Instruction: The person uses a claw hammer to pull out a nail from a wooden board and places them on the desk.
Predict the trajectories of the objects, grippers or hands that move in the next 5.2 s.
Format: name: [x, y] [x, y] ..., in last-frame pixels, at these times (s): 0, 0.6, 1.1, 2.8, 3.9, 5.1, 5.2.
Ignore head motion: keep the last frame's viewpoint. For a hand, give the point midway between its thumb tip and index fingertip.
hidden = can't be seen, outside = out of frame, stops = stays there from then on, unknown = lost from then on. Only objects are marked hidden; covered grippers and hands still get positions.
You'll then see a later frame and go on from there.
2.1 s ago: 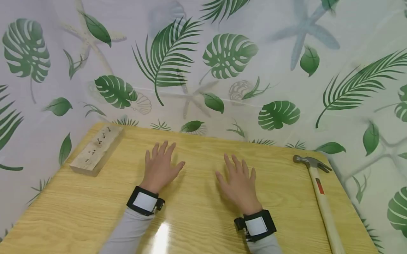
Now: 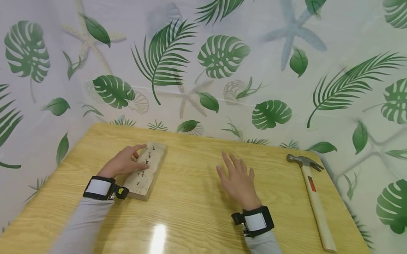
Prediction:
wooden board: [146, 171] [176, 175] [204, 180] [208, 181] stops
claw hammer with wooden handle: [314, 196] [314, 196] [314, 196] [322, 197] [305, 190] [202, 182] [200, 182]
thin dark nail: [147, 162] [177, 167] [201, 170] [207, 172] stops
thin dark nail: [150, 155] [177, 159] [199, 163] [204, 164] stops
thin dark nail: [153, 147] [179, 152] [198, 156] [202, 157] stops
left hand: [158, 152] [185, 159] [204, 165] [193, 157] [197, 156] [214, 184] [212, 184]

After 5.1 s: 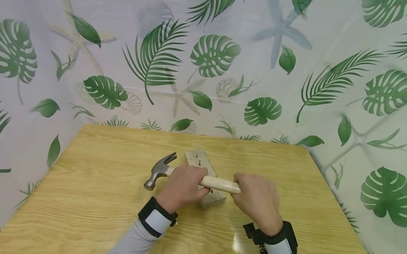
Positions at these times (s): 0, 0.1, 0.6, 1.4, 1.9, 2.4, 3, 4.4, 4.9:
claw hammer with wooden handle: [198, 180] [197, 180] [199, 168] [206, 157] [231, 156] [229, 155] [216, 142] [222, 147] [241, 153]
thin dark nail: [202, 170] [202, 170] [202, 170] [202, 170] [202, 170] [202, 170] [202, 170] [204, 168] [211, 166]
left hand: [211, 181] [209, 181] [205, 172] [217, 156] [203, 144] [203, 157] [201, 166] stops
right hand: [240, 185] [237, 185] [246, 154] [204, 149] [226, 147] [226, 146] [212, 128] [219, 137] [240, 140]

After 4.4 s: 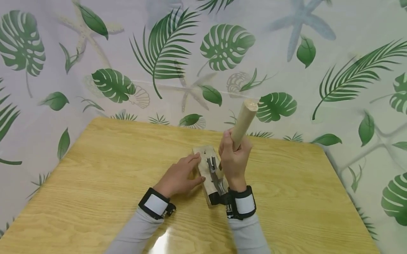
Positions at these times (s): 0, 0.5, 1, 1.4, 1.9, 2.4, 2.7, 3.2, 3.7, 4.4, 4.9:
claw hammer with wooden handle: [233, 147] [253, 154] [257, 156] [258, 155] [255, 153] [252, 152] [250, 152] [251, 152] [245, 152] [221, 127] [211, 124]
thin dark nail: [212, 167] [220, 165] [216, 167] [213, 166] [193, 147] [151, 156] [146, 159] [145, 160] stops
left hand: [209, 164] [209, 164] [219, 168] [217, 169] [201, 149] [161, 155] [156, 160] [154, 161] [199, 156] [204, 162] [204, 162]
right hand: [229, 135] [252, 139] [258, 141] [257, 141] [254, 140] [252, 139] [250, 139] [250, 139] [240, 139] [217, 117] [206, 111]

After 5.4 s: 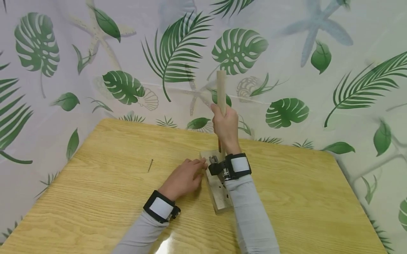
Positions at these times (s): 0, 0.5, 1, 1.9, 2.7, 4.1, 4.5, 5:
claw hammer with wooden handle: [222, 123] [232, 132] [244, 145] [266, 159] [270, 159] [262, 156] [250, 154] [240, 137]
thin dark nail: hidden hidden [219, 161] [219, 167] [194, 149] hidden [156, 167] [156, 167]
left hand: [211, 167] [210, 166] [211, 166] [222, 170] [201, 152] [171, 156] [208, 159] [211, 166]
right hand: [218, 112] [228, 120] [242, 135] [268, 146] [271, 145] [260, 144] [245, 144] [235, 127]

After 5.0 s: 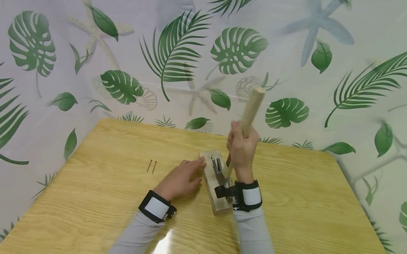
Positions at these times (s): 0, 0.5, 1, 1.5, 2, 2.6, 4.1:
claw hammer with wooden handle: [239, 138] [219, 120] [214, 117] [216, 113] [230, 131] [248, 154] [261, 158]
thin dark nail: [211, 157] hidden hidden hidden [212, 153] [218, 159] [216, 170]
left hand: [210, 166] [207, 163] [208, 164] [208, 165] [208, 165] [209, 166] [220, 169]
right hand: [234, 127] [215, 111] [212, 107] [213, 104] [228, 120] [249, 143] [263, 147]

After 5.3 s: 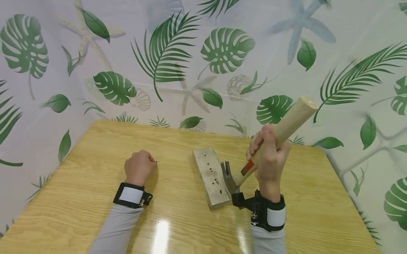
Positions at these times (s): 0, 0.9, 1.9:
claw hammer with wooden handle: [263, 150] [279, 157] [275, 174]
left hand: [165, 161] [158, 149] [168, 151]
right hand: [263, 135] [277, 134] [271, 148]

